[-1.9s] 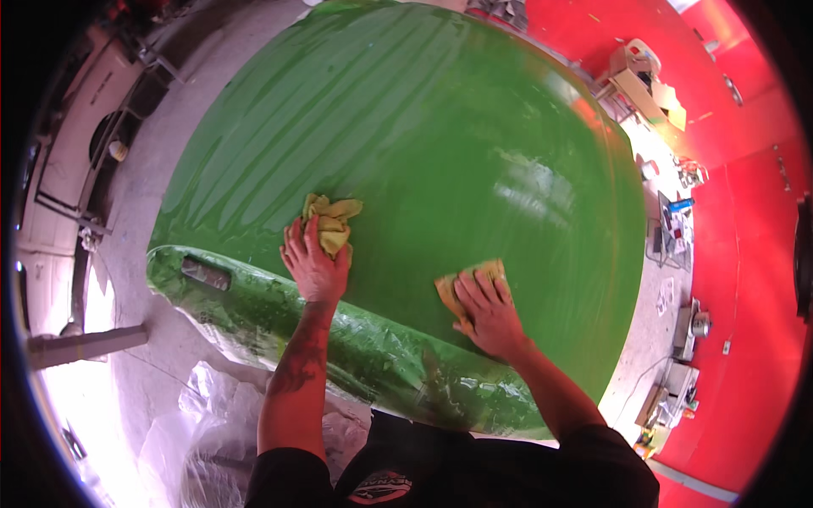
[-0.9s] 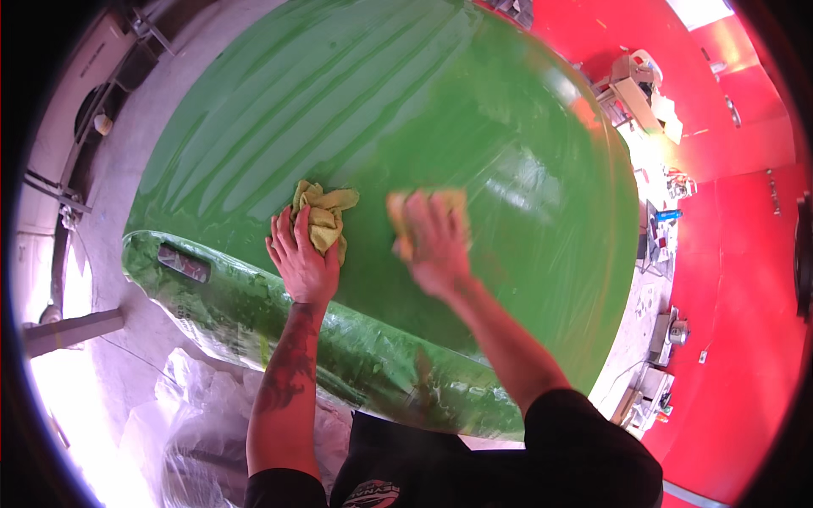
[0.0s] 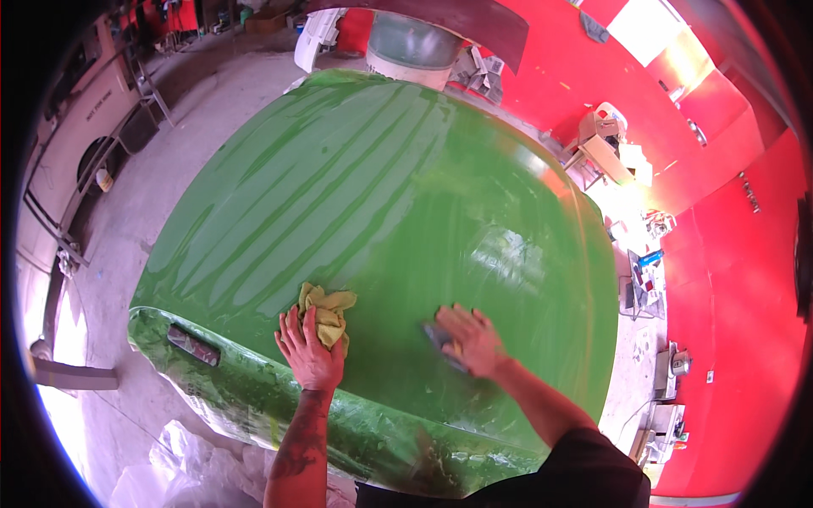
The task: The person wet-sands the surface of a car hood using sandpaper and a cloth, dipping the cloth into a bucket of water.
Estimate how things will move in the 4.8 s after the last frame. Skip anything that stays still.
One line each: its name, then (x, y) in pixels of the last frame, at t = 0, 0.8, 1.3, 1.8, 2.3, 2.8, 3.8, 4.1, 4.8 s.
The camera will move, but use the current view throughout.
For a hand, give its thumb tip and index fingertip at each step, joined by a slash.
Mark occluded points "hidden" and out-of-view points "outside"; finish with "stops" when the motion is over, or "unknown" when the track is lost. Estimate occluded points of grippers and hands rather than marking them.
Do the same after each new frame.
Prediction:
tan sandpaper sheet: (455, 340) (499, 319) (493, 282) (486, 247) (446, 290) (388, 315) (426, 371) (432, 393) (390, 376)
right hand: (444, 347)/(441, 316) (483, 337)/(489, 304) unknown

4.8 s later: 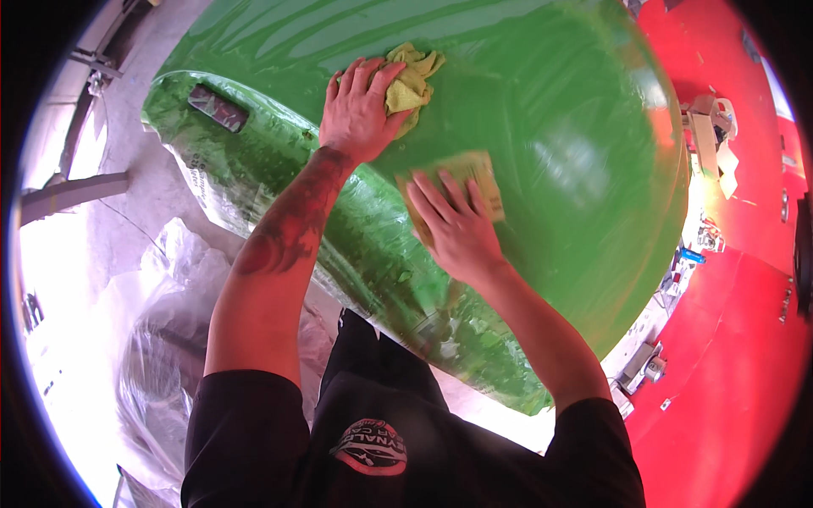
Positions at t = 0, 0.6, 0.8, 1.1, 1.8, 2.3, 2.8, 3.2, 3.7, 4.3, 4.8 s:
crumpled yellow cloth: (410, 83) (407, 84) (402, 81) (400, 81) (388, 72) (383, 72) (384, 69) (553, 201) (595, 214) (364, 81) (372, 86)
tan sandpaper sheet: (452, 194) (468, 219) (441, 198) (556, 359) (565, 377) (562, 371) (548, 367) (585, 310) (590, 280) (578, 269) (589, 223)
left hand: (404, 109)/(401, 66) (404, 107)/(402, 63) (402, 104)/(398, 60) (400, 101)/(395, 59) (387, 87)/(379, 50) (382, 86)/(376, 50) (386, 86)/(375, 46) (544, 211)/(561, 188) (590, 230)/(600, 201) (379, 96)/(350, 61) (387, 103)/(358, 64)
right hand: (427, 240)/(423, 197) (428, 253)/(435, 209) (401, 235)/(416, 193) (529, 349)/(557, 336) (550, 362)/(571, 359) (552, 356)/(572, 352) (525, 363)/(552, 346) (558, 303)/(585, 287) (560, 274)/(588, 257) (546, 267)/(572, 244) (556, 212)/(582, 194)

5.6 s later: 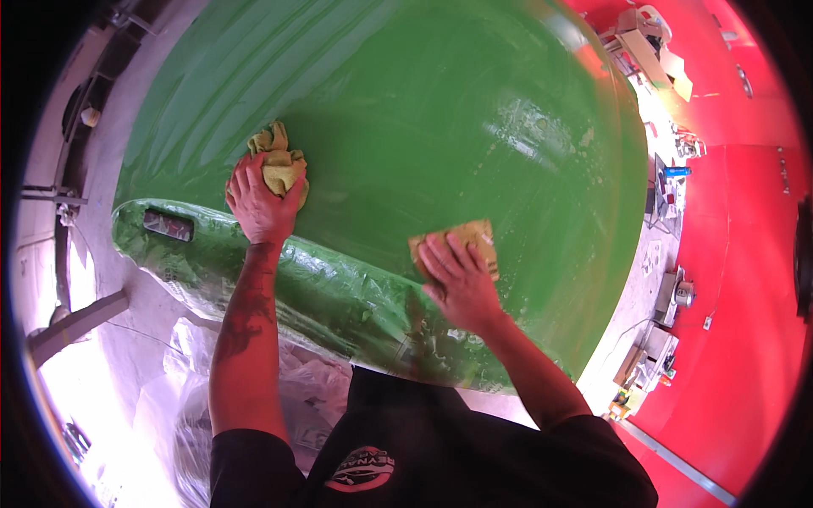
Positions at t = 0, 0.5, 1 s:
tan sandpaper sheet: (453, 253) (415, 258) (399, 213)
right hand: (424, 288)/(423, 247) (392, 289)/(389, 252) (375, 254)/(368, 216)

